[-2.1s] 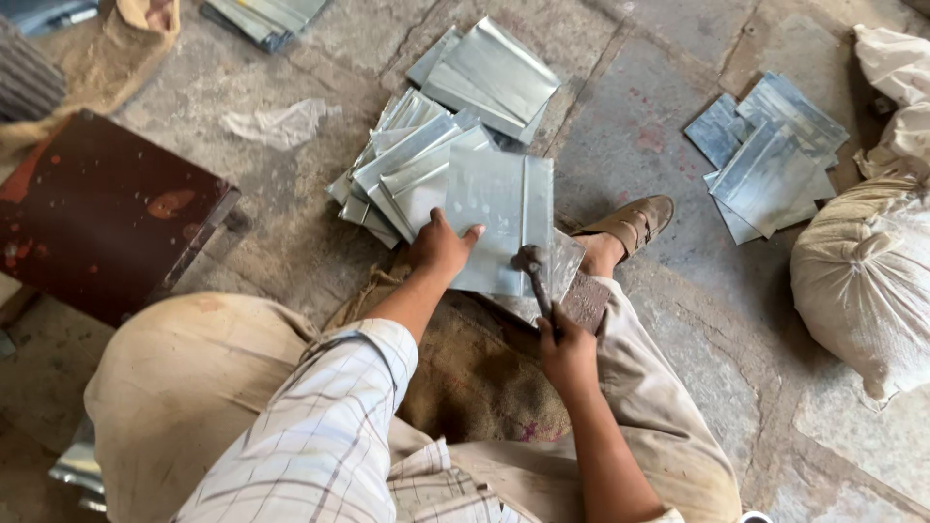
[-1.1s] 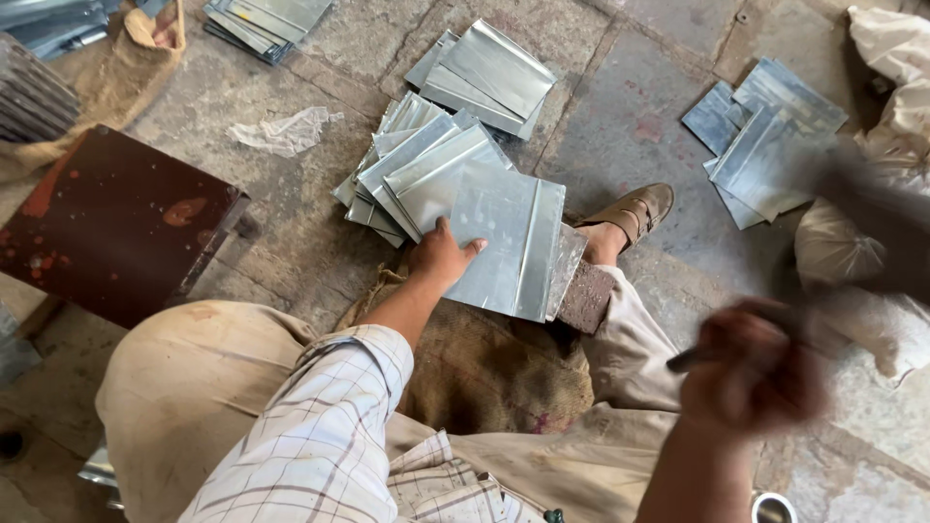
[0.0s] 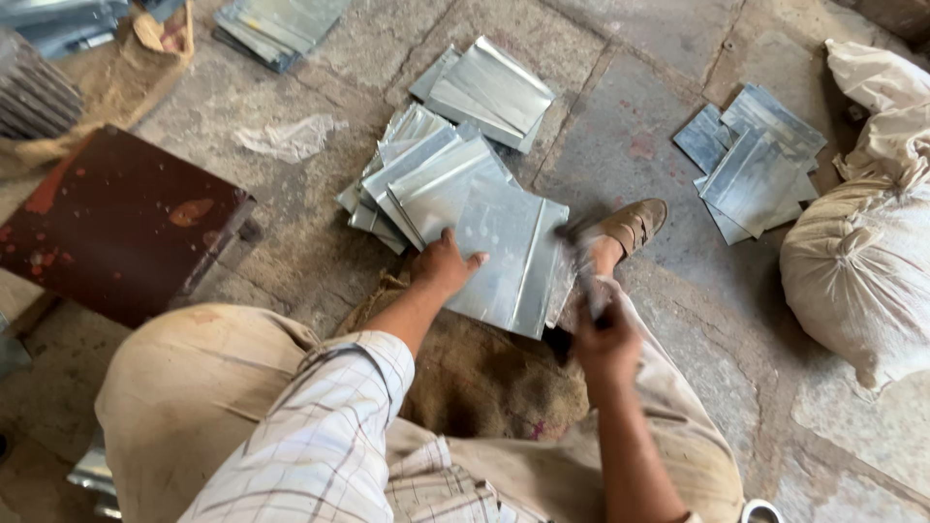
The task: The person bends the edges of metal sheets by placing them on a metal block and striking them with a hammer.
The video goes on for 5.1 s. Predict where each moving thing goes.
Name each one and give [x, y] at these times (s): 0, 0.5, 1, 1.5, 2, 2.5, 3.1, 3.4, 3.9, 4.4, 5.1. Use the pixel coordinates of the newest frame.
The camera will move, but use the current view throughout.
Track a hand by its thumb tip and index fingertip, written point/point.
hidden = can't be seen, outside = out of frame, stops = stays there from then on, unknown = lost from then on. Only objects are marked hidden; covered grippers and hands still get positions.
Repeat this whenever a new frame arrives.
ball-peen hammer: [584, 264] [575, 276] [854, 368] [758, 243] [595, 253] [546, 283] [624, 277] [719, 222] [564, 255] [599, 270] [564, 269]
galvanized metal sheet with folded edge: [504, 260] [505, 260] [502, 267] [500, 267] [497, 272] [496, 272] [496, 275] [496, 275] [490, 272] stops
left hand: [486, 255]/[444, 230] [485, 259]/[445, 236] [483, 262]/[442, 232] [479, 264]/[438, 230] [476, 267]/[438, 233] [475, 268]/[437, 232] [474, 271]/[437, 236] stops
right hand: [585, 311]/[599, 303] [577, 314]/[578, 313] [708, 317]/[732, 306] [710, 297]/[719, 273] [591, 305]/[600, 297] [570, 311]/[569, 306] [623, 317]/[614, 316] [691, 292]/[701, 268] [578, 290]/[592, 275] [618, 306]/[624, 287] [588, 296]/[594, 286]

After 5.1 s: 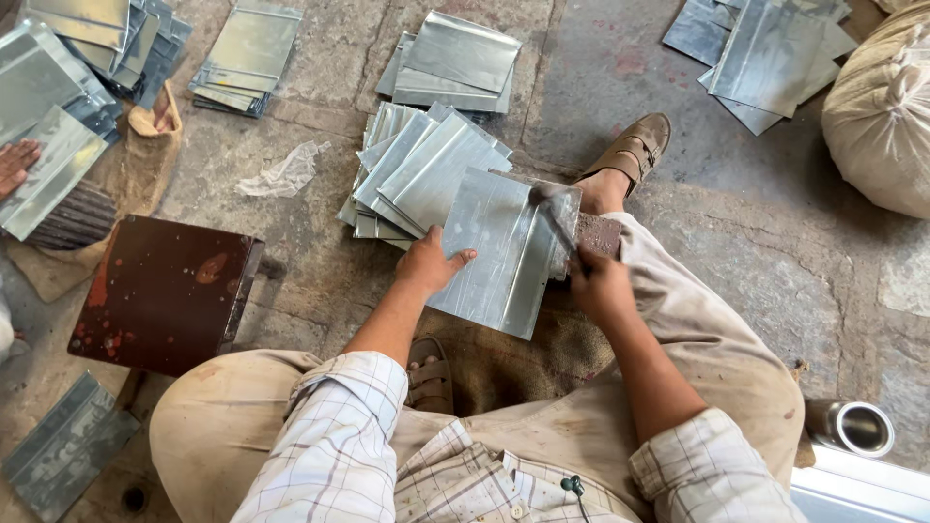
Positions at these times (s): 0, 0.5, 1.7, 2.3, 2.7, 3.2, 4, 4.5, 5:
ball-peen hammer: [558, 225] [826, 233] [713, 104] [604, 190] [698, 213] [734, 212] [859, 274] [850, 228] [610, 248]
galvanized metal sheet with folded edge: [496, 254] [499, 259] [497, 251] [496, 261] [523, 221] [502, 239] [489, 221] [493, 216] [499, 218]
left hand: [476, 258]/[437, 234] [475, 257]/[437, 233] [474, 257]/[435, 231] [470, 254]/[436, 238] [492, 214]/[484, 214] [437, 227]/[444, 202] [474, 209]/[434, 226] [477, 208]/[440, 223] [480, 205]/[445, 219]
right hand: [590, 245]/[594, 233] [712, 227]/[728, 222] [667, 202]/[671, 195] [606, 238]/[619, 219] [679, 238]/[669, 242] [702, 243]/[697, 257] [715, 306]/[746, 302] [774, 245]/[774, 239] [597, 305]/[610, 307]

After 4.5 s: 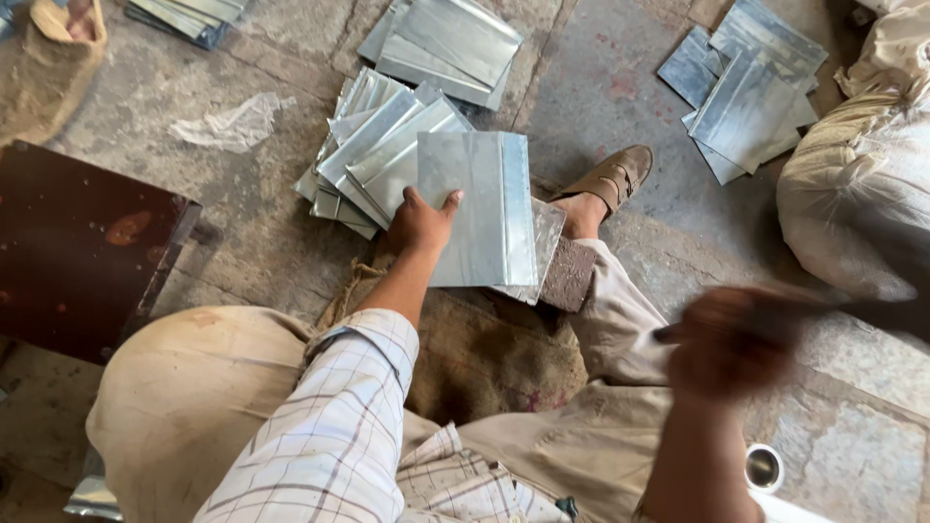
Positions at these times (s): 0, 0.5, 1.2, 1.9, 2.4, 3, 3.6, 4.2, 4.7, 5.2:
ball-peen hammer: [843, 305] [599, 271] [704, 266] [845, 327] [591, 256] [546, 281] [600, 318] [716, 403] [885, 402] [684, 245]
galvanized metal sheet with folded edge: [477, 209] [483, 212] [486, 209] [489, 203] [491, 212] [494, 219] [495, 227] [499, 236] stops
left hand: [463, 197]/[417, 204] [468, 195]/[423, 201] [467, 193]/[427, 200] [469, 192]/[428, 200] [470, 196]/[426, 196] [475, 203]/[434, 202] [475, 206]/[435, 207] [482, 213]/[442, 208] [491, 215]/[435, 201] [496, 220]/[431, 200]
right hand: [769, 306]/[770, 300] [577, 325]/[587, 328] [672, 310]/[663, 320] [703, 350]/[722, 331] [590, 331]/[591, 329] [561, 339]/[564, 340] [595, 345]/[585, 333] [616, 338]/[614, 330] [800, 391]/[771, 355] [657, 319]/[648, 316]

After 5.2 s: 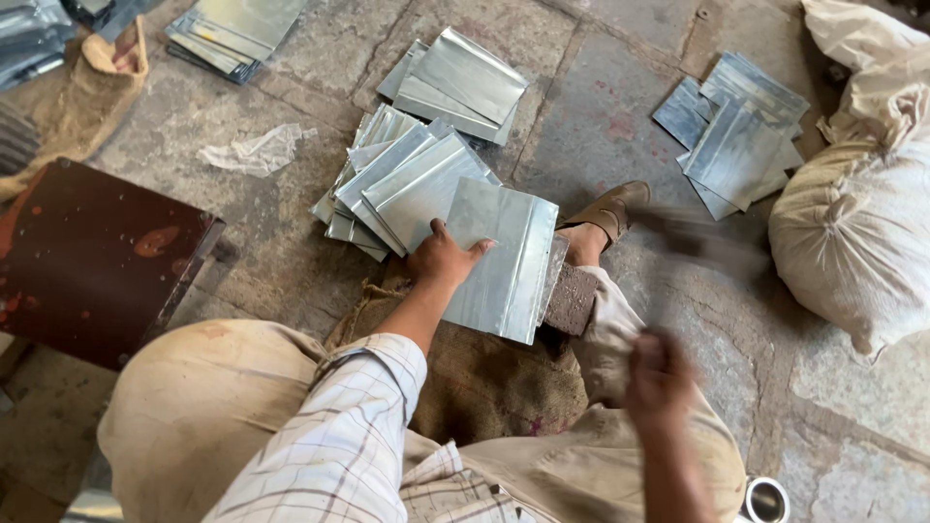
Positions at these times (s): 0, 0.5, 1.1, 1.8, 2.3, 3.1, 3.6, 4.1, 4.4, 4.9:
ball-peen hammer: [671, 269] [548, 294] [544, 299] [546, 290] [792, 462] [550, 290] [869, 404] [867, 281] [655, 317] [868, 343]
galvanized metal sheet with folded edge: [498, 260] [502, 258] [497, 261] [497, 262] [491, 268] [488, 270] [487, 272] [484, 271] [485, 274] [486, 282]
left hand: [494, 242]/[433, 222] [492, 244]/[436, 215] [489, 242]/[437, 219] [487, 246]/[437, 217] [483, 251]/[434, 219] [481, 254]/[433, 223] stops
right hand: [646, 338]/[638, 336] [571, 343]/[569, 341] [562, 349]/[563, 347] [571, 351]/[568, 344] [695, 354]/[681, 352] [590, 319]/[589, 325] [773, 324]/[767, 311] [820, 325]/[774, 312] [604, 294]/[613, 292] [813, 353]/[813, 344]

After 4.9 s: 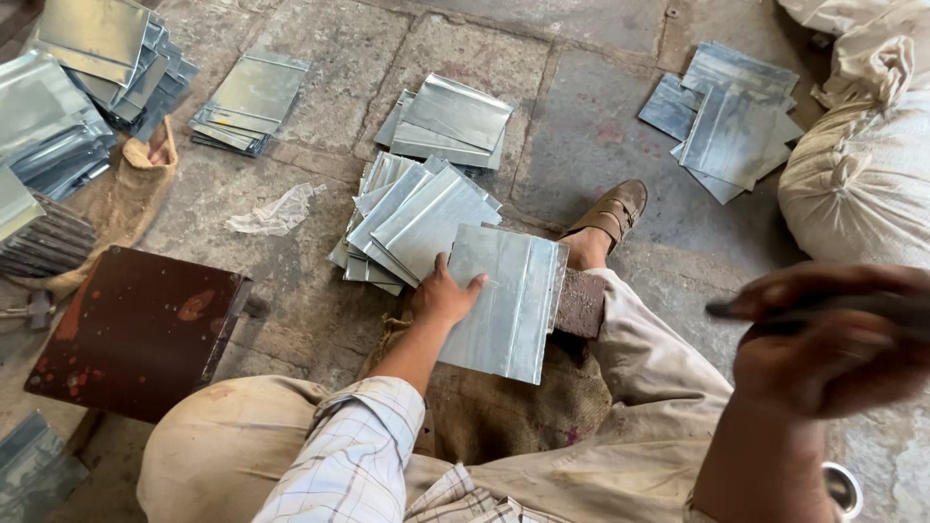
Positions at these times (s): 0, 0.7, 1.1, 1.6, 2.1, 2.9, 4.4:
ball-peen hammer: [865, 308] [855, 298] [617, 237] [581, 286] [882, 349] [611, 273] [607, 298]
galvanized metal sheet with folded edge: [498, 304] [502, 302] [499, 299] [499, 309] [500, 311] [498, 312] [490, 280]
left hand: [487, 280]/[439, 252] [489, 280]/[441, 255] [485, 282]/[432, 251] [486, 289]/[435, 256] [485, 289]/[435, 256] [482, 291]/[433, 261] [418, 230]/[410, 240]
right hand: [811, 327]/[810, 317] [763, 329]/[742, 295] [601, 284]/[594, 295] [576, 309]/[575, 319] [749, 366]/[712, 313] [578, 287]/[574, 295] [552, 324]/[565, 317]

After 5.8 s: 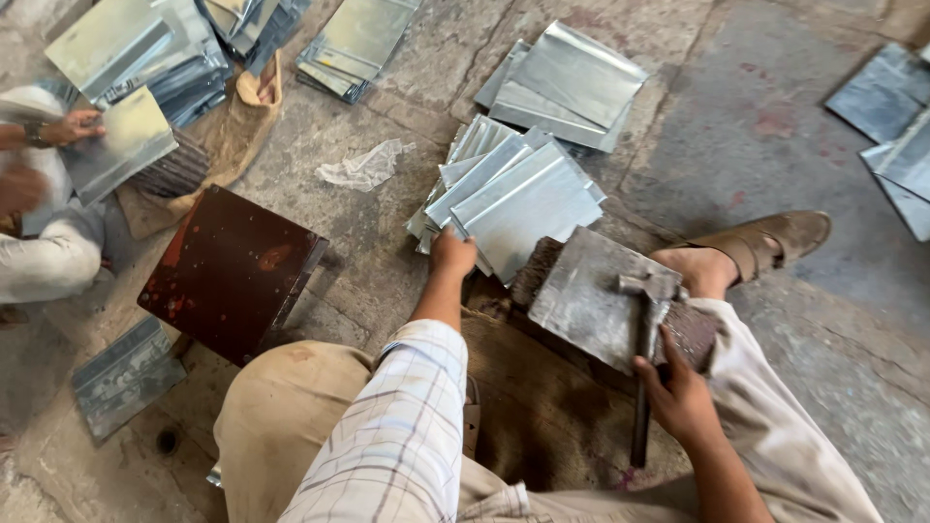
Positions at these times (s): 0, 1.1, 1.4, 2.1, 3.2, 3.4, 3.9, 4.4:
ball-peen hammer: [648, 331] [603, 468] [603, 468] [603, 468] [636, 386] [634, 392] hidden [601, 472]
galvanized metal sheet with folded edge: [530, 212] [432, 281] stops
galvanized metal sheet with folded edge: hidden [433, 197] [437, 278] [579, 367] [551, 267] [554, 268] [535, 265] [534, 252]
left hand: [474, 234]/[448, 219] [397, 155]/[386, 160] [487, 194]/[469, 193] [589, 271]/[560, 240] [527, 271]/[482, 248] [532, 275]/[487, 250] [519, 270]/[476, 254] [513, 262]/[477, 248]
right hand: [639, 361]/[666, 323] [652, 319]/[668, 304] [646, 375]/[671, 346] [659, 368]/[656, 359] [643, 344]/[670, 338] [662, 347]/[659, 346] [886, 498]/[915, 480] [638, 370]/[652, 365]

